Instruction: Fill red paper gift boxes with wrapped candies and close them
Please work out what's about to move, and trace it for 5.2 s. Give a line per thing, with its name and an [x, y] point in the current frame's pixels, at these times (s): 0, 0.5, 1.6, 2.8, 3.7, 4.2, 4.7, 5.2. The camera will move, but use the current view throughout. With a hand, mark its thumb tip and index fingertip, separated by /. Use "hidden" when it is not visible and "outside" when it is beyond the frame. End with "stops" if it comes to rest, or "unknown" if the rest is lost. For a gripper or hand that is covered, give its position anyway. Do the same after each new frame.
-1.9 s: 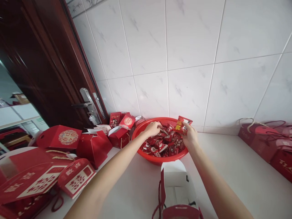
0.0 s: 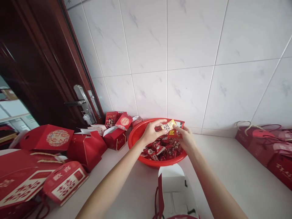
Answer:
left hand: [167, 131]/[167, 120] [165, 125]/[164, 118] [162, 122]/[164, 119] [163, 123]/[164, 121] [162, 124]/[164, 121] [161, 123]/[164, 121] [152, 129]/[155, 127] [165, 147]/[168, 141]

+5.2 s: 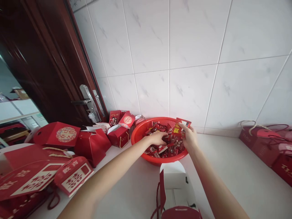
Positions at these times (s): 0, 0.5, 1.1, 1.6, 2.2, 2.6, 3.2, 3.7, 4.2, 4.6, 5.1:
bunch of red candy packets with yellow label: [182, 127] [181, 127] [177, 130] [182, 126] [182, 126] [182, 126] [183, 126] [186, 126] [185, 125] [185, 125] [181, 127]
left hand: [166, 145]/[170, 139] [171, 129]/[166, 131] [173, 131]/[169, 125] [160, 142]/[167, 141] [160, 147]/[165, 139] [160, 145]/[164, 144] [163, 144]/[169, 145] [167, 140]/[171, 132] [168, 133]/[172, 131] [167, 127]/[167, 125] [165, 132]/[165, 129]
right hand: [177, 122]/[182, 124] [179, 123]/[183, 124] [171, 126]/[174, 125] [177, 122]/[181, 123] [177, 123]/[180, 124] [177, 123]/[181, 124] [178, 122]/[182, 124] [182, 121]/[185, 123] [181, 122]/[185, 123] [180, 122]/[183, 123] [177, 122]/[178, 122]

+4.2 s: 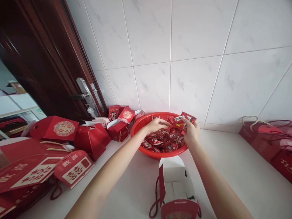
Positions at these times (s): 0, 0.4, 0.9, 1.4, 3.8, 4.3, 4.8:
bunch of red candy packets with yellow label: [186, 120] [185, 121] [181, 122] [189, 153] [171, 192] stops
small red wrapped candy: [168, 127] [164, 123] [162, 129] [165, 157] hidden hidden hidden
left hand: [168, 128]/[171, 126] [167, 122]/[167, 120] [164, 127]/[164, 124] [170, 159]/[171, 154] [150, 180]/[159, 177] [150, 181]/[161, 173] [159, 177]/[164, 174]
right hand: [181, 117]/[185, 118] [180, 117]/[183, 118] [177, 116]/[178, 117] [176, 161]/[181, 152] unknown

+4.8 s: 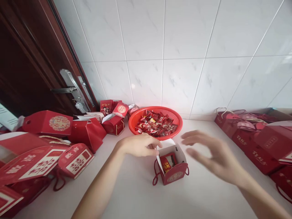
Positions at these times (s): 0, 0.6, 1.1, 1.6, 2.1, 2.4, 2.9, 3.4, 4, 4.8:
red gift box with red cord handles: [171, 164] [173, 163] [176, 168] [176, 168] [176, 167] [176, 167] [178, 163] [178, 163] [180, 163] [184, 163]
left hand: [159, 154]/[162, 152] [166, 160]/[163, 160] [171, 160]/[169, 156] [176, 154]/[176, 149] [177, 167]/[173, 159] [175, 172]/[173, 158] [177, 166]/[177, 152] [171, 162]/[176, 153] [176, 145]/[188, 139] [178, 145]/[193, 144]
right hand: [181, 155]/[177, 152] [182, 173]/[184, 173] [188, 166]/[186, 165] [181, 165]/[191, 164] [190, 172]/[182, 163] [187, 162]/[186, 158] [191, 149]/[193, 146] [182, 157]/[181, 156] [180, 151]/[179, 151] [185, 150]/[179, 139]

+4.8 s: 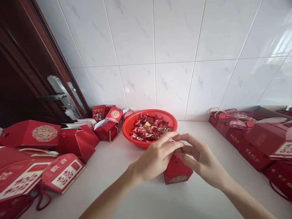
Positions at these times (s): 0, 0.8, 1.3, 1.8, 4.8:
red gift box with red cord handles: [178, 168] [182, 168] [185, 163] [188, 158] hidden
left hand: [172, 149]/[186, 147] [180, 162]/[179, 154] [185, 163]/[185, 154] [192, 167]/[185, 143] [157, 158]/[160, 159]
right hand: [179, 154]/[173, 142] [184, 150]/[179, 140] [194, 148]/[183, 140] [195, 140]/[186, 136] unknown

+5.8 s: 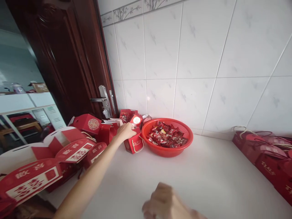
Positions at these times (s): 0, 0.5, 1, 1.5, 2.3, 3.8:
red gift box with beige cord handles: [134, 141] [162, 180] [168, 174] [165, 177] [166, 171] [167, 160]
left hand: [133, 134]/[132, 134] [169, 167]/[170, 171] [175, 173]/[173, 180] [162, 191]/[170, 166] [168, 194]/[171, 170] [167, 149]/[173, 141]
right hand: [146, 206]/[146, 207] [167, 151]/[170, 156] [179, 166]/[176, 168] [177, 179]/[170, 161] [177, 163]/[175, 159] [175, 126]/[175, 128]

